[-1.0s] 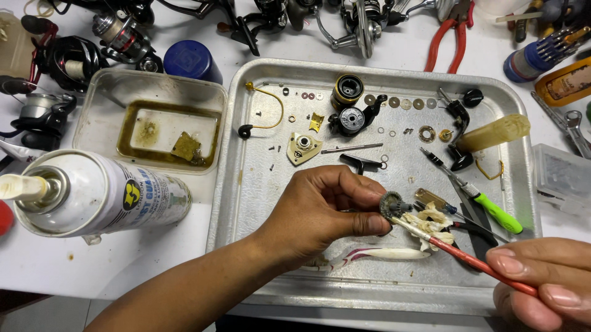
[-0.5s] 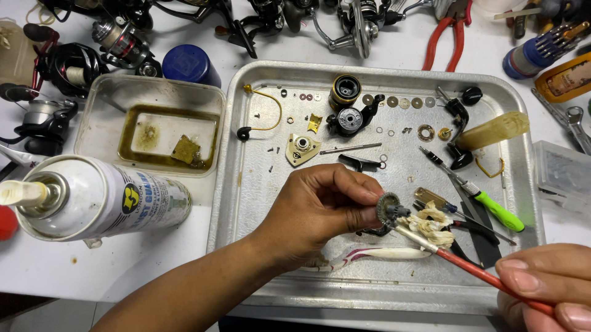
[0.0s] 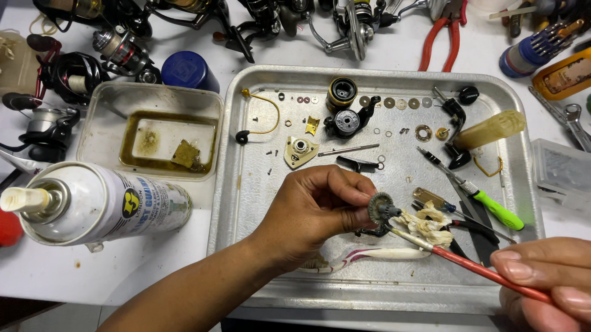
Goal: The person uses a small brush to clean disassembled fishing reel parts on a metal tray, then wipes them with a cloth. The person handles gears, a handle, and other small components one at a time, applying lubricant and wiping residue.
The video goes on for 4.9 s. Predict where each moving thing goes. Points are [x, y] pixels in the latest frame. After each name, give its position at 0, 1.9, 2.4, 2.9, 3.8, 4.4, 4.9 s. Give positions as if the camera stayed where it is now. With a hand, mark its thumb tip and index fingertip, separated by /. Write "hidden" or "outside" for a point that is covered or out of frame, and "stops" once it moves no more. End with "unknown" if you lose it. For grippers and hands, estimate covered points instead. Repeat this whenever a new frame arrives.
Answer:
left hand: [371, 221]/[357, 207] [372, 224]/[354, 211] [378, 213]/[374, 203] [374, 215]/[394, 197] [375, 219]/[398, 176] [375, 221]/[374, 149] [375, 223]/[370, 147]

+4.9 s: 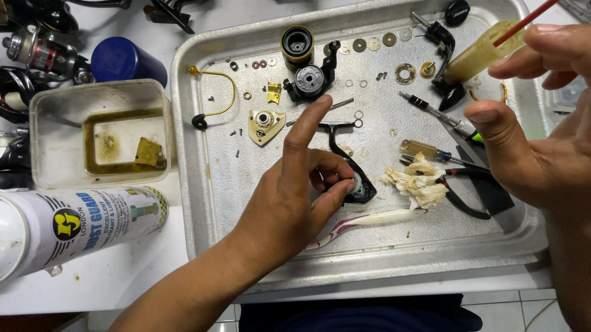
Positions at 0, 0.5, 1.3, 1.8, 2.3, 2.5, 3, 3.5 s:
round gray drive gear: [355, 184] [357, 185] [357, 185] [361, 185] [363, 185] [360, 184] [350, 181] [362, 165]
black reel body with T-shaped foot: [356, 177] [356, 177] [356, 177] [356, 177] [356, 177] [356, 177] [351, 174] [360, 153]
left hand: [349, 189]/[322, 104] [351, 191]/[333, 112] [351, 189]/[335, 115] [353, 191]/[339, 119] [354, 189]/[352, 120] [353, 188]/[354, 119] [344, 215]/[342, 155] [342, 197]/[336, 143]

